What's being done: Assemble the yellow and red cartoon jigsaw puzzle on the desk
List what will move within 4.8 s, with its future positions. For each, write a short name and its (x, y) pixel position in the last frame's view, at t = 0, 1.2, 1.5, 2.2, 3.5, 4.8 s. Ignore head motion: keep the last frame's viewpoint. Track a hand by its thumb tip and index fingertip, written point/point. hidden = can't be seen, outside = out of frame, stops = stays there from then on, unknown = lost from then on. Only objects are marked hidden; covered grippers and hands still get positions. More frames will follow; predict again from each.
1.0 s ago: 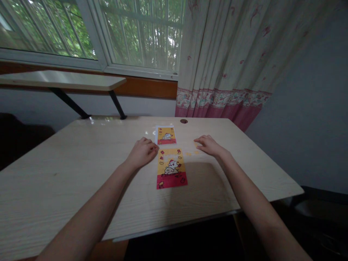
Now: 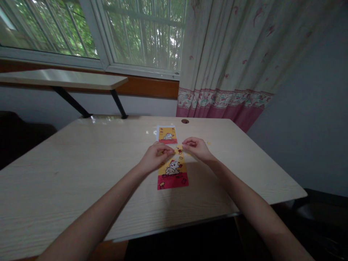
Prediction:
small yellow puzzle piece: (181, 146) (172, 153) (171, 154) (169, 157) hidden hidden
small yellow puzzle piece: (209, 143) (209, 143) (209, 143) (209, 143) (209, 142) (200, 144)
small yellow puzzle piece: (205, 143) (205, 143) (205, 143) (205, 143) (205, 143) (196, 144)
left hand: (171, 152)/(173, 152) (162, 149)/(163, 151) (161, 152)/(162, 153) (163, 154)/(163, 148) (156, 150)/(159, 148) (157, 150)/(160, 149)
right hand: (182, 147)/(183, 145) (175, 154)/(176, 154) (173, 155)/(174, 155) (170, 156)/(171, 156) (212, 140)/(209, 140) (201, 144)/(196, 144)

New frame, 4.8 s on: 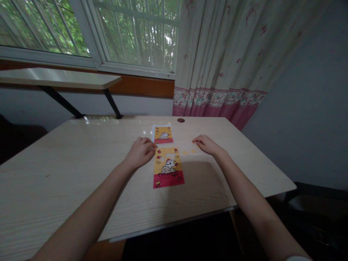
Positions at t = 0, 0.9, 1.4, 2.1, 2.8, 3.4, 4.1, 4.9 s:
small yellow puzzle piece: (196, 143) (198, 144) (169, 150) (173, 150) (171, 153) (171, 154) (171, 155) hidden
left hand: (154, 150)/(156, 148) (155, 150)/(158, 149) (169, 153)/(168, 155) (163, 148)/(162, 150) (164, 161)/(161, 147) (164, 161)/(161, 147) (163, 161)/(161, 147) (158, 151)/(157, 153)
right hand: (198, 143)/(192, 143) (197, 146)/(196, 145) (169, 152)/(169, 149) (176, 149)/(175, 149) (174, 154)/(172, 155) (173, 154)/(172, 155) (173, 157)/(173, 157) (192, 142)/(191, 144)

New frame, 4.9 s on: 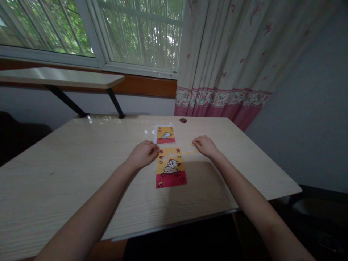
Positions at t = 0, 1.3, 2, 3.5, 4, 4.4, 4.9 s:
small yellow puzzle piece: (193, 144) (193, 144) (192, 144) (186, 143) (172, 150) (168, 153) (170, 150)
left hand: (160, 151)/(158, 152) (160, 155)/(167, 158) (156, 148)/(159, 146) (159, 148)/(162, 148) (168, 152)/(169, 154) (164, 152)/(165, 154) (168, 152)/(167, 152)
right hand: (194, 142)/(193, 144) (197, 142)/(193, 143) (193, 145)/(191, 143) (188, 142)/(187, 141) (174, 150)/(171, 148) (171, 152)/(168, 150) (171, 150)/(172, 150)

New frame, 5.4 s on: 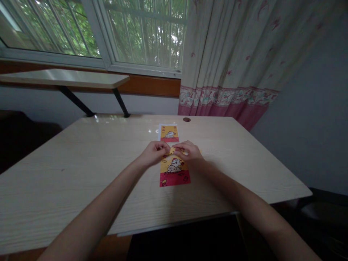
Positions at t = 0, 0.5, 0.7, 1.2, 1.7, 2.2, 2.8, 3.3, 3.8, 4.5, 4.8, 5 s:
small yellow puzzle piece: (172, 150) (173, 149) (173, 148) (170, 156) (169, 157) (168, 158) hidden hidden hidden hidden hidden hidden
left hand: (169, 151)/(168, 153) (170, 148)/(169, 151) (169, 148)/(169, 151) (164, 153)/(162, 143) (163, 154)/(161, 142) (163, 155)/(161, 143) (164, 156)/(162, 143) (164, 156)/(164, 145) (164, 155)/(165, 148) (167, 155)/(168, 152) stops
right hand: (174, 152)/(172, 148) (175, 150)/(175, 147) (173, 152)/(175, 149) (170, 160)/(171, 156) (170, 162)/(168, 159) (170, 162)/(168, 160) (194, 143)/(191, 144) (203, 153)/(201, 150) (200, 152)/(199, 148) (193, 156)/(192, 154) (193, 155)/(191, 154) (186, 151)/(185, 150)

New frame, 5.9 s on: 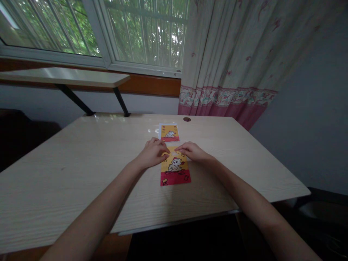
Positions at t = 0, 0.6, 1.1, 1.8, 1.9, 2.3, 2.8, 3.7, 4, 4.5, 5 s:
small yellow puzzle piece: (200, 151) (200, 151) (200, 151) (200, 151) (200, 151) (199, 150) (199, 150) (177, 148) (179, 146) (175, 152) (174, 154)
left hand: (167, 156)/(169, 153) (173, 157)/(176, 153) (174, 159)/(176, 155) (174, 158)/(176, 154) (174, 157)/(176, 152) (160, 151)/(164, 150) (164, 152)/(167, 151) (174, 148)/(173, 151) (165, 145)/(166, 146) (165, 151)/(166, 150) (166, 152)/(166, 151)
right hand: (180, 150)/(175, 151) (180, 150)/(178, 149) (183, 154)/(182, 154) (190, 149)/(188, 150) (198, 146)/(196, 147) (201, 152)/(200, 150) (200, 153)/(198, 150) (178, 151)/(178, 147) (180, 148)/(180, 144) (175, 155)/(175, 151) (174, 161)/(172, 156)

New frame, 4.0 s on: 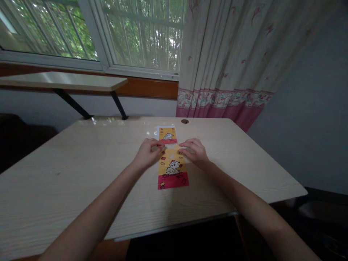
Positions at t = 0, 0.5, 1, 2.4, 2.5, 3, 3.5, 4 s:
small yellow puzzle piece: (177, 148) (173, 154) (172, 156) (174, 156) (174, 156) (174, 156) hidden hidden
left hand: (163, 147)/(165, 148) (163, 154)/(164, 153) (164, 155)/(164, 153) (170, 160)/(173, 160) (170, 160)/(173, 160) (170, 160)/(173, 161) (165, 156)/(168, 156) (173, 160)/(175, 156)
right hand: (178, 150)/(178, 147) (174, 157)/(174, 154) (172, 163)/(171, 158) (178, 159)/(176, 157) (177, 160)/(176, 158) (176, 160)/(176, 160) (181, 156)/(178, 152) (182, 155)/(177, 151)

